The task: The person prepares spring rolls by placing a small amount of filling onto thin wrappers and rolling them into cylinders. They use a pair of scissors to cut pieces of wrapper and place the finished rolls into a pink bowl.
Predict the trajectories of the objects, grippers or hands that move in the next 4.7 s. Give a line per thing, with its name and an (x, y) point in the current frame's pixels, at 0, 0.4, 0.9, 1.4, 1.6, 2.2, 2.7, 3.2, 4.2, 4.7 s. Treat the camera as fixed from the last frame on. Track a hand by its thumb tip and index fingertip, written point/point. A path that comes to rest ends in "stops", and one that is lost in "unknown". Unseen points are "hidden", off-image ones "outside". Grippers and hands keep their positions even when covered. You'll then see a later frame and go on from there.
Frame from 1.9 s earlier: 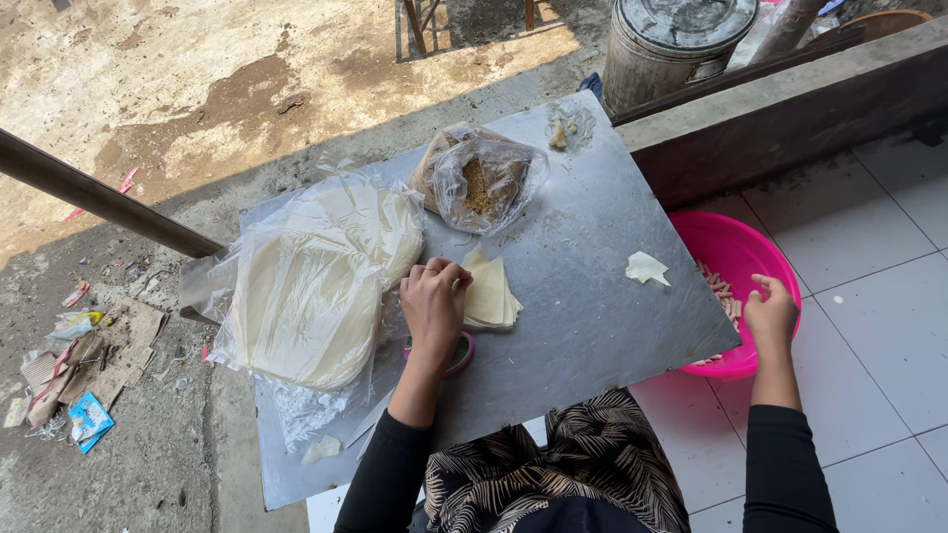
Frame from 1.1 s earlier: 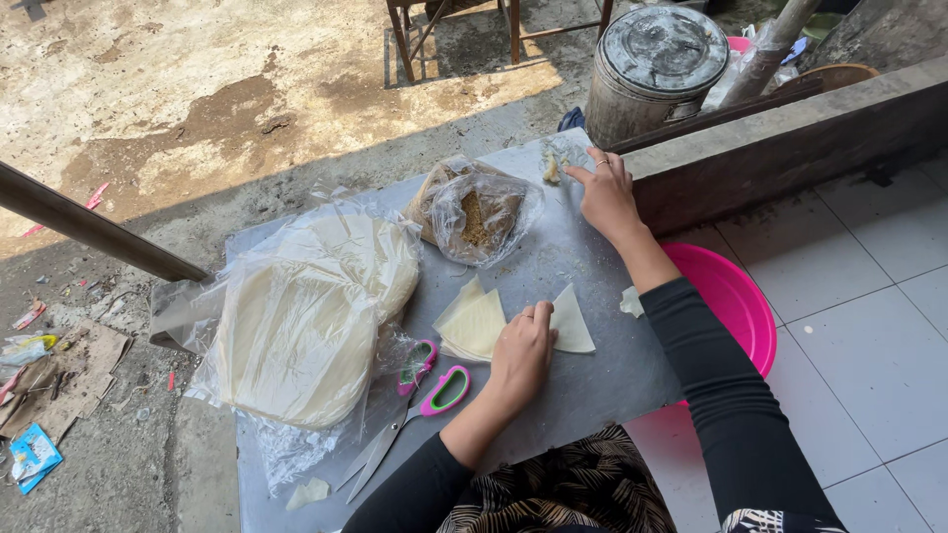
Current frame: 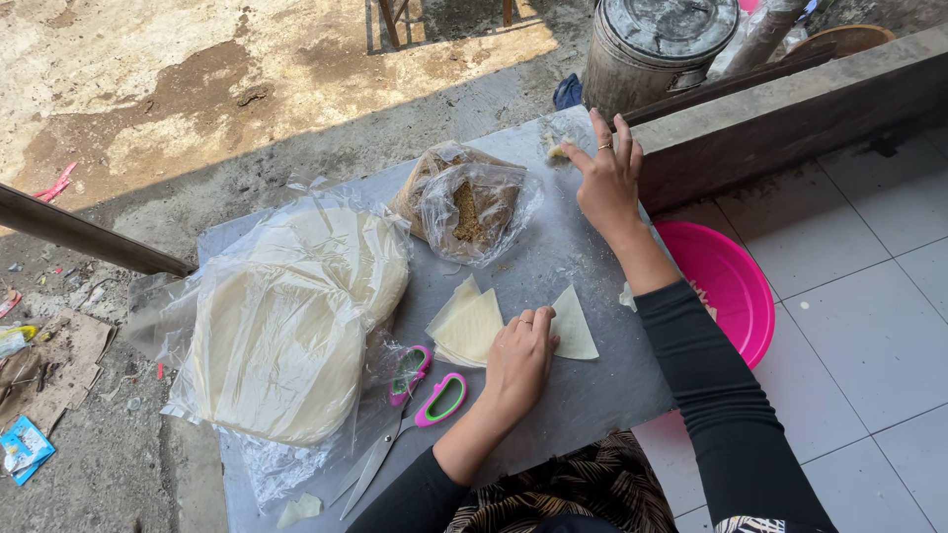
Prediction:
right hand: (596, 169)/(565, 147) (581, 172)/(561, 165) (570, 169)/(555, 159) (584, 167)/(561, 151) (570, 169)/(557, 159) (595, 173)/(574, 164) (593, 172)/(561, 161) (583, 173)/(558, 161) (593, 290)/(563, 286) (603, 180)/(584, 158)

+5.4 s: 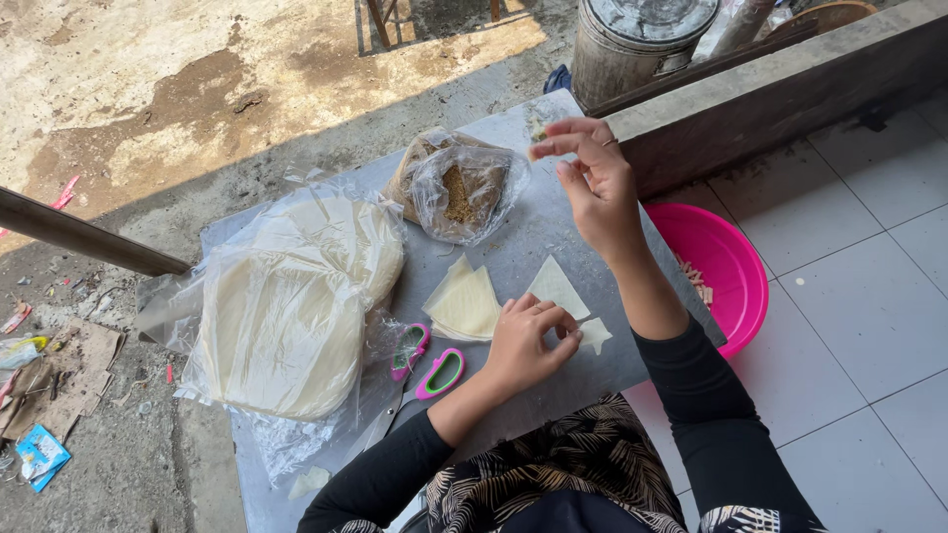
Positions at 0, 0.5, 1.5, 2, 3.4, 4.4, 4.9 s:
small torn wrapper scrap: (594, 335) (592, 367) (592, 367) (592, 367) (592, 367) (601, 311) (476, 207)
left hand: (575, 334)/(565, 332) (534, 304)/(514, 292) (540, 301)/(525, 290) (538, 304)/(523, 293) (538, 300)/(524, 290) (548, 304)/(527, 286) (546, 303)/(533, 285)
right hand: (561, 170)/(541, 156) (578, 273)/(552, 268) (583, 289)/(552, 272) (611, 268)/(562, 262) (591, 301)/(586, 296) (617, 304)/(612, 295) (491, 198)/(495, 199)

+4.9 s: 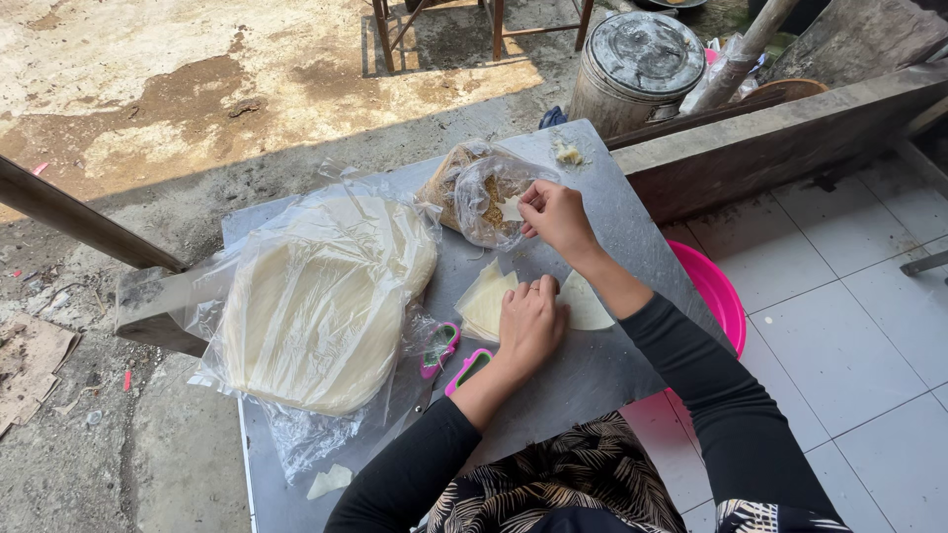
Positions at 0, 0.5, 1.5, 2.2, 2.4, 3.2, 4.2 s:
small torn wrapper scrap: (512, 209) (496, 214) (602, 302) (644, 292) (646, 303) stops
left hand: (564, 309)/(553, 291) (562, 307)/(554, 287) (555, 311)/(550, 290) (563, 312)/(554, 287) (580, 323)/(553, 288) (562, 333)/(564, 313) (557, 314)/(555, 310)
right hand: (518, 206)/(520, 207) (504, 206)/(507, 205) (603, 300)/(602, 298) (643, 290)/(641, 276) (643, 300)/(652, 288) (586, 325)/(582, 314) (576, 317)/(579, 307)

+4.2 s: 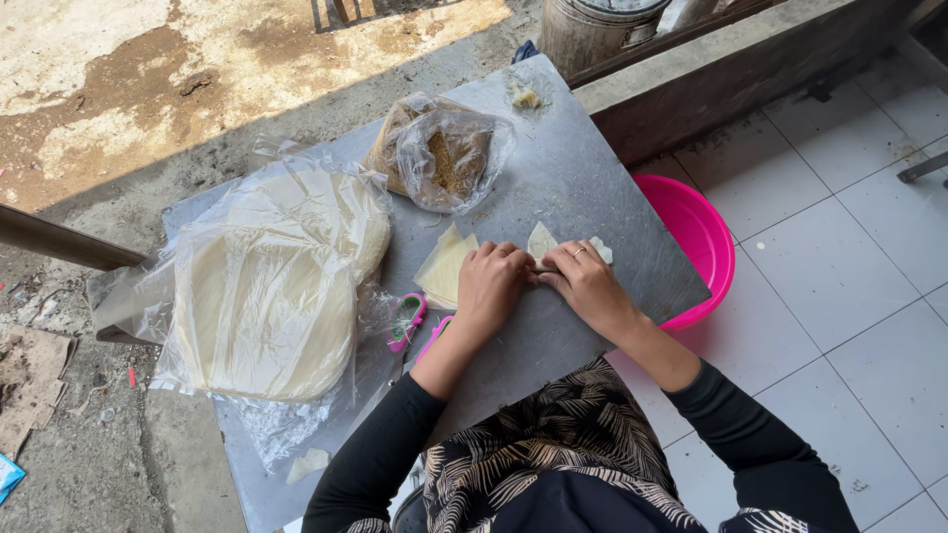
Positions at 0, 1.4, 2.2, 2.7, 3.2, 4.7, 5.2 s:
triangular spring roll wrapper: (541, 252) (530, 237) (527, 215) (731, 213) hidden hidden hidden
triangular spring roll wrapper: hidden hidden hidden (457, 249) (460, 256) (530, 250) (540, 272)
left hand: (528, 271)/(526, 267) (521, 237)/(507, 219) (457, 278)/(437, 262) (453, 259)/(439, 242) (441, 244)/(440, 226) (528, 264)/(524, 255) (544, 288)/(537, 282)
right hand: (547, 272)/(548, 261) (549, 257)/(539, 241) (526, 220)/(519, 185) (744, 208)/(741, 205) (707, 174)/(711, 160) (567, 109)/(540, 87) (566, 100)/(549, 83)

